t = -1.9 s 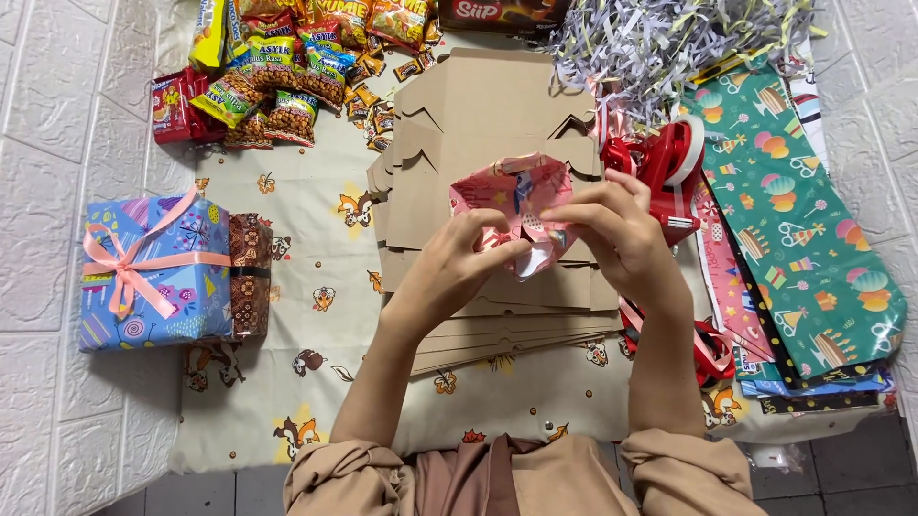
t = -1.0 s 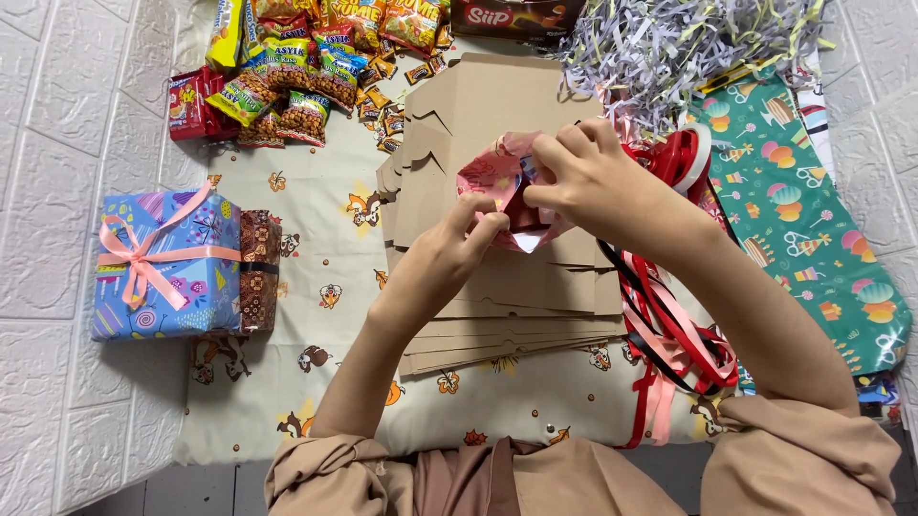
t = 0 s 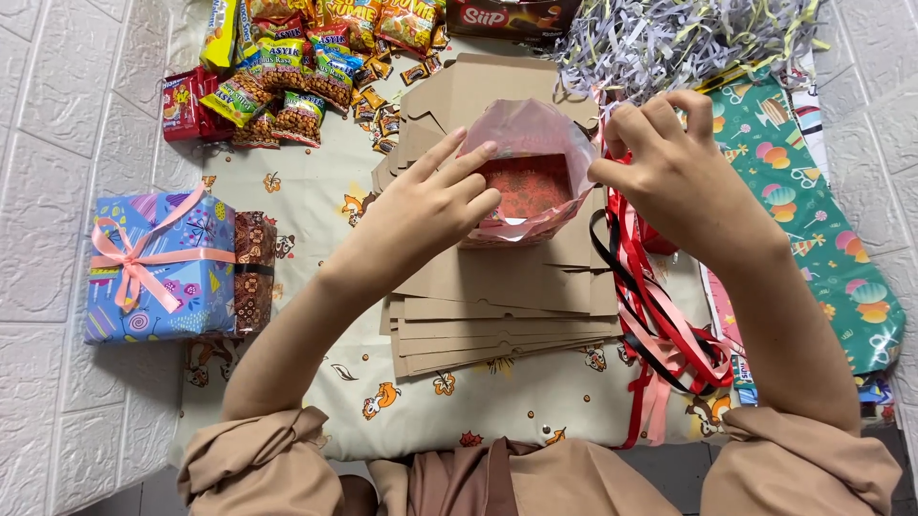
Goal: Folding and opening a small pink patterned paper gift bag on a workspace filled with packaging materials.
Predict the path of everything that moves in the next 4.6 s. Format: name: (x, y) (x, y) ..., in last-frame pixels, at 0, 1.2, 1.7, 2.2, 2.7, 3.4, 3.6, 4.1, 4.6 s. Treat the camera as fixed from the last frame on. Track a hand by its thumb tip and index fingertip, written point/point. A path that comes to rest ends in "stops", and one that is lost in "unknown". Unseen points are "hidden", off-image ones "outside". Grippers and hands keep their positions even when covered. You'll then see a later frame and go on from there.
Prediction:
pink patterned paper gift bag: (526, 178) (520, 175) (517, 174) (507, 166) (509, 171) (507, 182) stops
left hand: (463, 192)/(471, 207) (449, 197)/(457, 204) (444, 175)/(448, 192) (445, 252)/(453, 199) (474, 255)/(427, 163) (479, 253)/(451, 186) (474, 247)/(451, 189) stops
right hand: (641, 157)/(611, 173) (500, 239)/(485, 182) (494, 223)/(479, 170) (558, 205)/(573, 136) (610, 141)/(603, 111) (516, 146)/(488, 95) (523, 137)/(518, 117) (554, 112)/(549, 116) (532, 118)/(538, 113)

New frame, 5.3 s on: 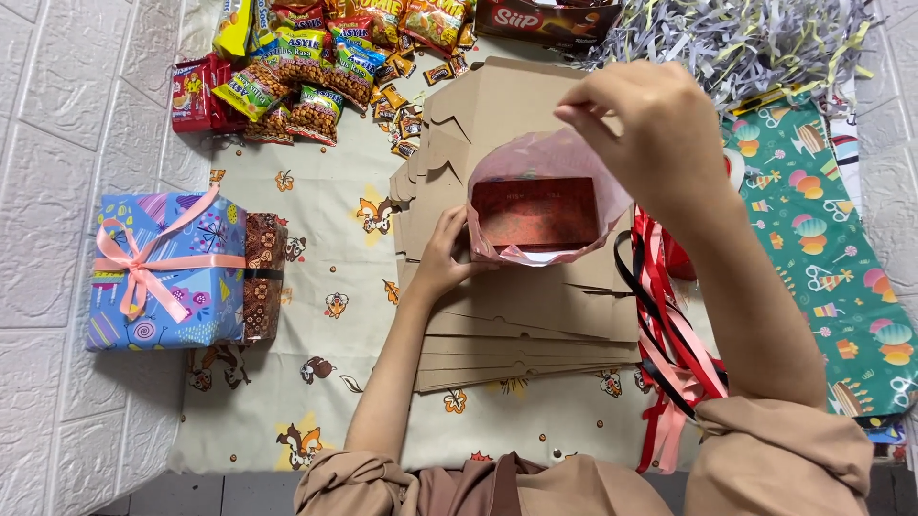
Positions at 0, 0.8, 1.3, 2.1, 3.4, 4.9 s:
pink patterned paper gift bag: (542, 202) (550, 206) (550, 240) (554, 240) (555, 237) (548, 243)
left hand: (495, 264)/(474, 205) (519, 269)/(472, 198) (510, 274)/(469, 221) (512, 265)/(496, 219) (518, 271)/(523, 222) (519, 275)/(522, 227)
right hand: (559, 109)/(574, 114) (558, 264)/(615, 201) (566, 279)/(600, 237) (564, 281)/(581, 254) (568, 289)/(570, 288) (543, 276)/(585, 231)

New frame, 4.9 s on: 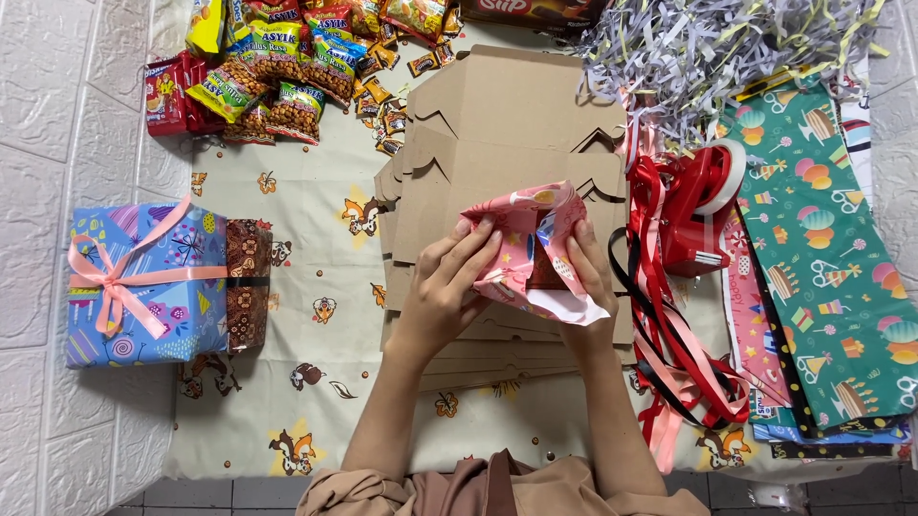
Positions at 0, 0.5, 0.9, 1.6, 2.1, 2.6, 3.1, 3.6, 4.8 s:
left hand: (503, 285)/(502, 238) (503, 285)/(501, 239) (503, 285)/(501, 240) (559, 249)/(555, 171) (558, 205)/(557, 198) (545, 197)/(554, 190) (503, 270)/(508, 242) (516, 302)/(511, 279) (516, 299)/(505, 272)
right hand: (526, 287)/(569, 240) (542, 275)/(560, 241) (540, 282)/(555, 247) (545, 294)/(550, 261) (541, 293)/(547, 257) (543, 288)/(546, 256) (544, 286)/(548, 256) (544, 287)/(546, 255) (542, 345)/(569, 290)

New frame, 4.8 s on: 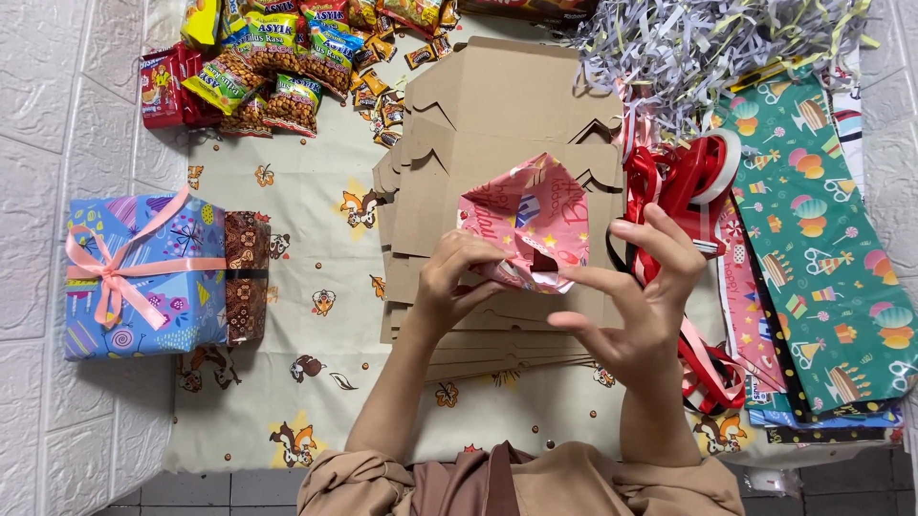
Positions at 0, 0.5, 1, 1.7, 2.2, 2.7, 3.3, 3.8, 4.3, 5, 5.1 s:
left hand: (518, 282)/(507, 255) (502, 277)/(504, 260) (504, 274)/(498, 267) (507, 270)/(500, 273) (503, 267)/(494, 275) (523, 286)/(529, 283) (523, 290)/(531, 293) (524, 297)/(525, 302) (528, 290)/(529, 296) (532, 283)/(533, 268) (533, 280)/(541, 266)
right hand: (545, 323)/(572, 270) (521, 277)/(536, 287) (509, 287)/(539, 277) (512, 277)/(524, 281) (515, 264)/(501, 282) (559, 289)/(579, 266) (561, 274)/(549, 282) (567, 269)/(543, 278) (550, 283)/(550, 274) (558, 275)/(549, 294) (556, 276)/(547, 295)

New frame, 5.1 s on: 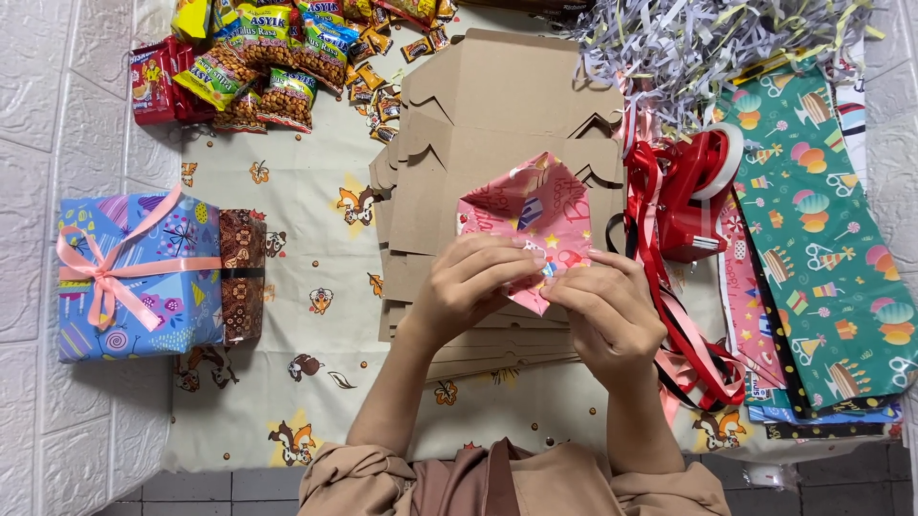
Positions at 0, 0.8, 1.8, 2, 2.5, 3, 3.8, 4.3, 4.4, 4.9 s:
pink patterned paper gift bag: (525, 229) (522, 218) (522, 206) (521, 206) (522, 204) (523, 207) (525, 216) (532, 227) stops
left hand: (531, 282)/(540, 267) (530, 268)/(534, 261) (519, 250)/(519, 248) (517, 249)/(519, 250) (521, 249)/(521, 247) (481, 257)/(479, 248) (471, 242)/(473, 231) (528, 203)/(536, 170) (517, 197)/(527, 171) (518, 190)/(524, 172)
right hand: (556, 278)/(546, 298) (543, 280)/(550, 265) (569, 255)/(578, 239) (569, 252)/(578, 244) (563, 245)/(573, 239) (567, 243)/(577, 243) (568, 251)/(578, 252) (570, 267)/(578, 262) (572, 266)/(580, 255) (551, 189)/(557, 160)

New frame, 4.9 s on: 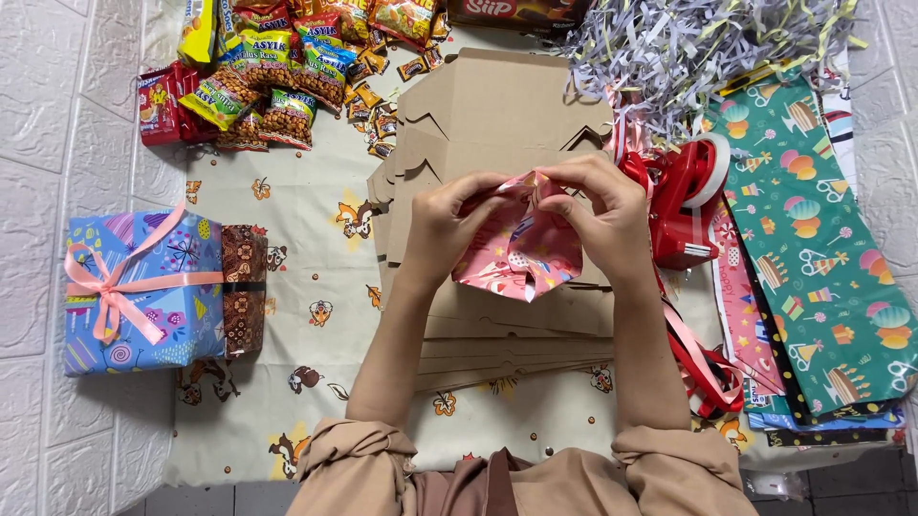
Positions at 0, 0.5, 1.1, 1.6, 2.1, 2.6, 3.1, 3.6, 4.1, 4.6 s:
left hand: (507, 200)/(512, 183) (505, 201)/(515, 182) (501, 193)/(512, 188) (505, 194)/(512, 192) (519, 205)/(512, 186) (507, 201)/(510, 192) (506, 204)/(511, 194) (475, 215)/(481, 199) (468, 212)/(474, 218) (491, 211)/(491, 227)
right hand: (538, 198)/(544, 171) (519, 184)/(525, 172) (518, 185)/(527, 178) (515, 180)/(518, 168) (515, 180)/(528, 174) (554, 200)/(557, 184) (553, 206)/(556, 186) (542, 214)/(546, 198) (549, 201)/(539, 212) (551, 205)/(544, 219)

